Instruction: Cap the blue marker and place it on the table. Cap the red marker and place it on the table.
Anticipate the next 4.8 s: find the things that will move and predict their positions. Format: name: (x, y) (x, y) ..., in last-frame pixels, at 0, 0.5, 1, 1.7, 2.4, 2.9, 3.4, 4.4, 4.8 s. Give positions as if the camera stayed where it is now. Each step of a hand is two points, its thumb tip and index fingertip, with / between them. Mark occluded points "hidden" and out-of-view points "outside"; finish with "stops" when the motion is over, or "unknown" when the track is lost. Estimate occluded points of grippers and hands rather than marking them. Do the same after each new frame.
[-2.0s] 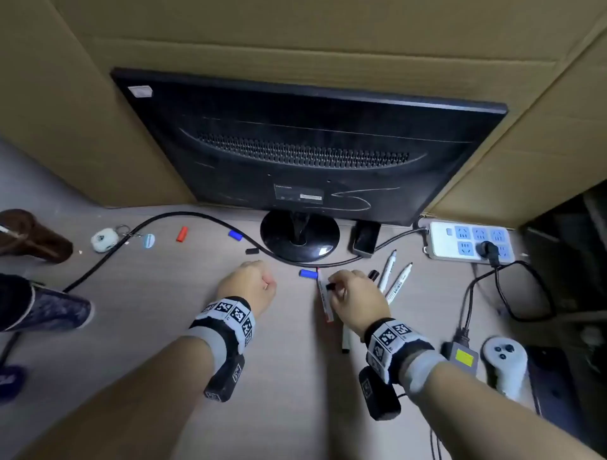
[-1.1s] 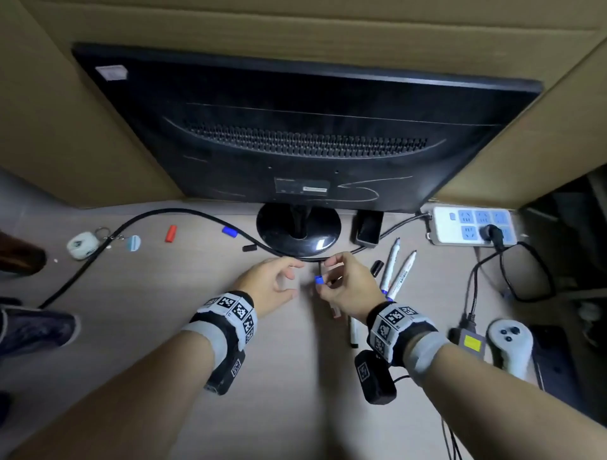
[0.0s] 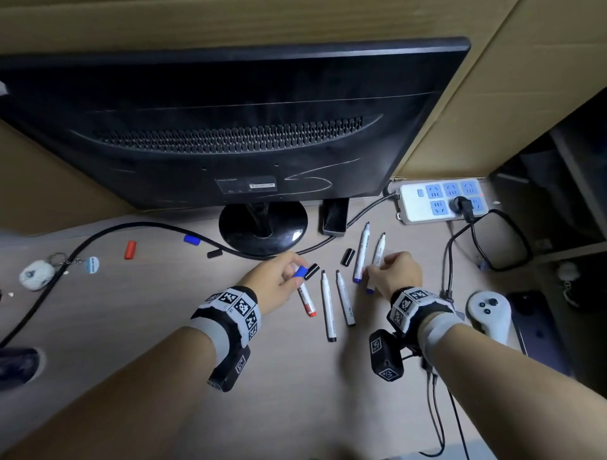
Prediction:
blue marker cap: (301, 272) (302, 276) (290, 284) (307, 297) (294, 294) (274, 296) (257, 301) stops
blue whiteboard marker: (377, 260) (379, 254) (336, 294) (330, 304) (316, 304) (281, 332) (259, 337) stops
red marker cap: (130, 249) (130, 249) (130, 249) (130, 249) (130, 249) (130, 249) (130, 249) (132, 240) (158, 271)
red whiteboard marker: (306, 299) (306, 299) (306, 299) (306, 299) (306, 299) (306, 299) (287, 281) (224, 280) (207, 286)
left hand: (300, 279)/(307, 267) (300, 285)/(309, 275) (291, 293)/(297, 282) (308, 310)/(314, 295) (296, 306)/(301, 294) (227, 308)/(217, 318) (225, 290)/(217, 299) (145, 254)/(139, 234) (152, 277)/(164, 267)
right hand: (373, 268)/(384, 269) (371, 256)/(371, 246) (327, 300)/(323, 295) (324, 314)/(323, 308) (311, 308)/(314, 307) (268, 317)/(285, 317) (289, 275)/(303, 288) (237, 288)/(240, 289) (219, 292)/(223, 292)

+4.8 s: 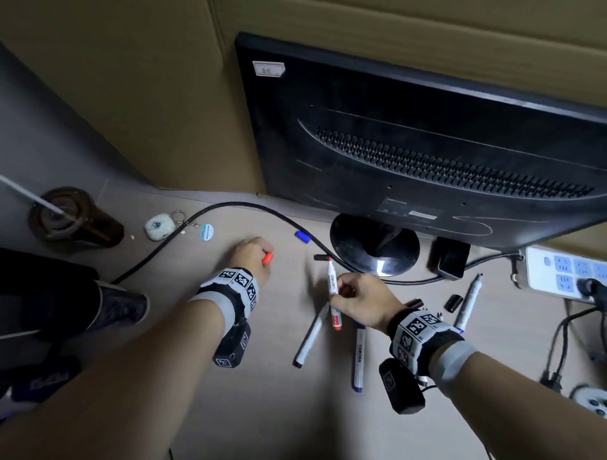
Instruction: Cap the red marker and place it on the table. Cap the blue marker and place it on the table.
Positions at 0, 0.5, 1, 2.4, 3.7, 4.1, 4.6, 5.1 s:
red marker cap: (267, 258) (318, 281) (356, 297) (396, 319) (362, 320) stops
red whiteboard marker: (334, 295) (377, 311) (412, 337) (429, 335) (360, 352) stops
blue whiteboard marker: (469, 303) (469, 303) (469, 303) (469, 303) (469, 303) (469, 303) (476, 303) (402, 282)
left hand: (261, 262)/(273, 256) (319, 287)/(324, 277) (356, 282)/(356, 287) (396, 324)/(394, 318) (354, 311)/(350, 314) (361, 312)/(355, 311) (354, 309)/(348, 308) (294, 253)/(314, 230)
right hand: (332, 301)/(337, 303) (370, 317)/(361, 308) (406, 346)/(400, 325) (429, 342)/(431, 347) (474, 341)/(478, 342) (469, 327)/(471, 341) (462, 324)/(469, 339) (404, 310)/(396, 302)

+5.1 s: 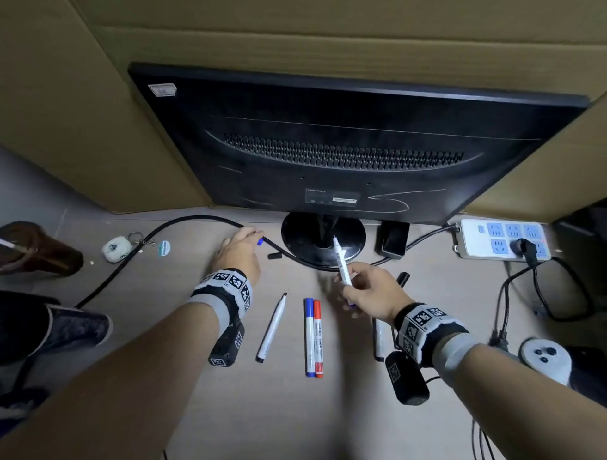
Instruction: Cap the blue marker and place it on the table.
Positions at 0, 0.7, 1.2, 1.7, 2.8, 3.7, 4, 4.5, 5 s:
blue marker cap: (259, 241) (230, 232) (233, 246) (264, 270) (314, 298) (324, 293) (330, 299) (324, 288) (327, 311)
blue whiteboard marker: (342, 266) (327, 258) (326, 256) (328, 271) (352, 311) (354, 300) (353, 303) (343, 296) (327, 342)
left hand: (244, 255)/(261, 231) (244, 255)/(246, 252) (226, 250)/(237, 246) (260, 278)/(270, 270) (320, 309)/(330, 300) (331, 304)/(339, 292) (337, 309)/(345, 298) (326, 296)/(327, 274) (321, 308)/(311, 311)
right hand: (348, 292)/(340, 285) (337, 286)/(330, 281) (334, 283)/(327, 276) (338, 290)/(320, 257) (354, 313)/(354, 310) (360, 302)/(362, 313) (363, 304)/(366, 315) (349, 306)/(353, 309) (350, 336)/(353, 342)

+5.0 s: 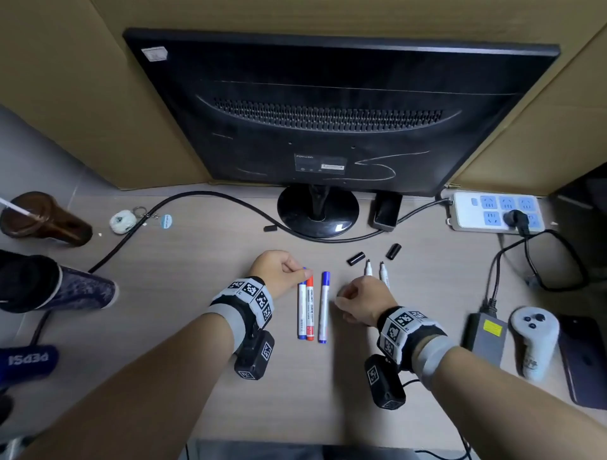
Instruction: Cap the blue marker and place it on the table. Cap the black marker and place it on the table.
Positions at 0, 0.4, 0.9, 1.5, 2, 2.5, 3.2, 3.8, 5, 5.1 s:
small black marker cap: (270, 229) (270, 229) (270, 229) (272, 228) (271, 242) (299, 248) (318, 264) (323, 264) (323, 285) (323, 285)
thin black marker: (384, 276) (384, 276) (411, 265) (353, 245) (343, 251) (326, 261) (338, 269) (335, 267) (324, 310) (324, 310)
black whiteboard marker: (269, 289) (269, 289) (269, 289) (269, 289) (269, 289) (269, 289) hidden hidden (277, 275) (279, 268)
left hand: (311, 272)/(301, 276) (324, 252)/(325, 265) (327, 248)/(327, 259) (271, 236)/(273, 228) (280, 245)/(278, 241) (291, 244)/(297, 243) (316, 260)/(315, 260) (319, 261)/(318, 262) (273, 288)/(272, 283) (277, 281)/(278, 275)
right hand: (340, 301)/(343, 307) (402, 284)/(402, 285) (394, 274)/(396, 284) (344, 258)/(352, 247) (343, 264)/(340, 253) (324, 267)/(321, 263) (333, 270)/(331, 267) (335, 267)/(335, 269) (367, 268)/(362, 262) (368, 264)/(357, 255)

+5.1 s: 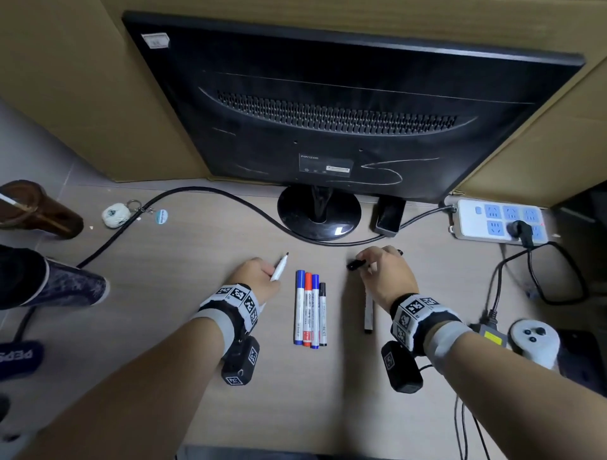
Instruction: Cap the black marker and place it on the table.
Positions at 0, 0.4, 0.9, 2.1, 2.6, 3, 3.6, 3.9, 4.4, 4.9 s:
black marker cap: (356, 265) (351, 263) (340, 260) (353, 263) (341, 264) (329, 272) (290, 257) (283, 279) hidden hidden
black whiteboard marker: (278, 270) (288, 254) (291, 250) (336, 270) (327, 272) (318, 277) (284, 270) (281, 310) (290, 317) (290, 317)
black whiteboard marker: (368, 312) (368, 312) (368, 312) (368, 312) (368, 312) (368, 312) (368, 312) (370, 301) (344, 286) (344, 308)
left hand: (275, 284)/(276, 277) (286, 264)/(295, 258) (289, 256)/(299, 255) (325, 269)/(330, 271) (338, 258)/(329, 289) (352, 272)/(306, 282) (284, 274)/(279, 275) (286, 304)/(281, 294) (316, 264)/(315, 269) (327, 273)/(333, 267)
right hand: (369, 270)/(358, 260) (357, 267)/(345, 257) (341, 263)/(333, 258) (360, 263)/(359, 255) (355, 259)/(346, 253) (386, 239)/(367, 250) (387, 282)/(385, 289) (362, 296)/(375, 308) (342, 288)/(348, 287) (368, 273)/(363, 280)

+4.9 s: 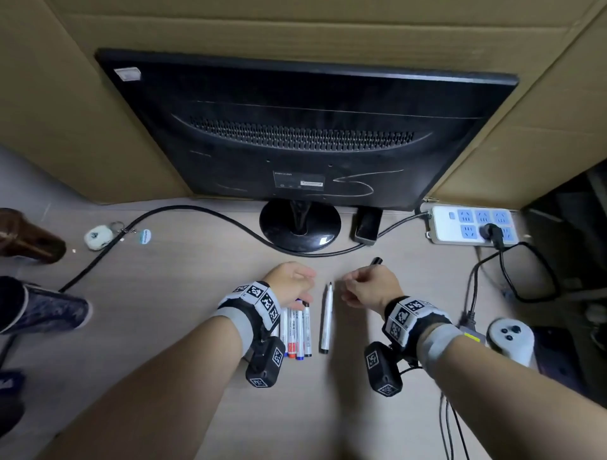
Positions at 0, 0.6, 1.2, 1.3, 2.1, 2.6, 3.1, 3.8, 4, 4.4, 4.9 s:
blue marker cap: (283, 292) (283, 292) (283, 292) (283, 292) (283, 292) (283, 292) (283, 292) (283, 292) (283, 292) (283, 292) (265, 289)
blue whiteboard marker: (284, 328) (284, 328) (284, 328) (284, 328) (284, 328) (284, 328) (284, 328) (284, 328) (284, 328) (284, 328) (250, 307)
red whiteboard marker: (292, 331) (292, 331) (292, 331) (292, 331) (292, 331) (292, 331) (292, 331) (292, 331) (292, 331) (292, 331) (279, 321)
blue whiteboard marker: (300, 332) (300, 332) (300, 332) (300, 332) (300, 332) (300, 332) (300, 332) (300, 332) (300, 332) (300, 332) (287, 322)
black marker cap: hidden hidden hidden hidden (275, 298) (275, 298) (275, 298) (275, 298) (275, 298) (275, 298) (248, 295)
black whiteboard marker: (274, 329) (274, 329) (274, 329) (274, 329) (274, 329) (274, 329) (274, 329) (274, 329) (274, 329) (274, 329) (242, 308)
black marker cap: (377, 262) (377, 262) (371, 276) (368, 280) (350, 259) (339, 263) (326, 270) (305, 281) (269, 274) (272, 286) (250, 281)
black whiteboard marker: (326, 318) (331, 303) (308, 272) (308, 274) (287, 275) (302, 279) (303, 281) (288, 296) (257, 294) (265, 301) (240, 298)
left hand: (308, 283)/(313, 278) (310, 286)/(314, 275) (303, 285)/(308, 284) (304, 287)/(309, 286) (277, 283)/(289, 284) (292, 284)/(298, 290) (298, 282)/(305, 291) (287, 299)/(294, 301) (262, 303)/(263, 292) (286, 327)/(265, 310) (249, 323)/(243, 316)
right hand: (349, 281)/(344, 289) (334, 299)/(339, 301) (361, 279)/(366, 272) (365, 283)/(363, 277) (345, 273)/(348, 258) (347, 261)/(342, 260) (331, 274)/(328, 269) (306, 283)/(302, 278) (303, 271)/(301, 272) (327, 309)/(324, 316) (277, 320)/(293, 318)

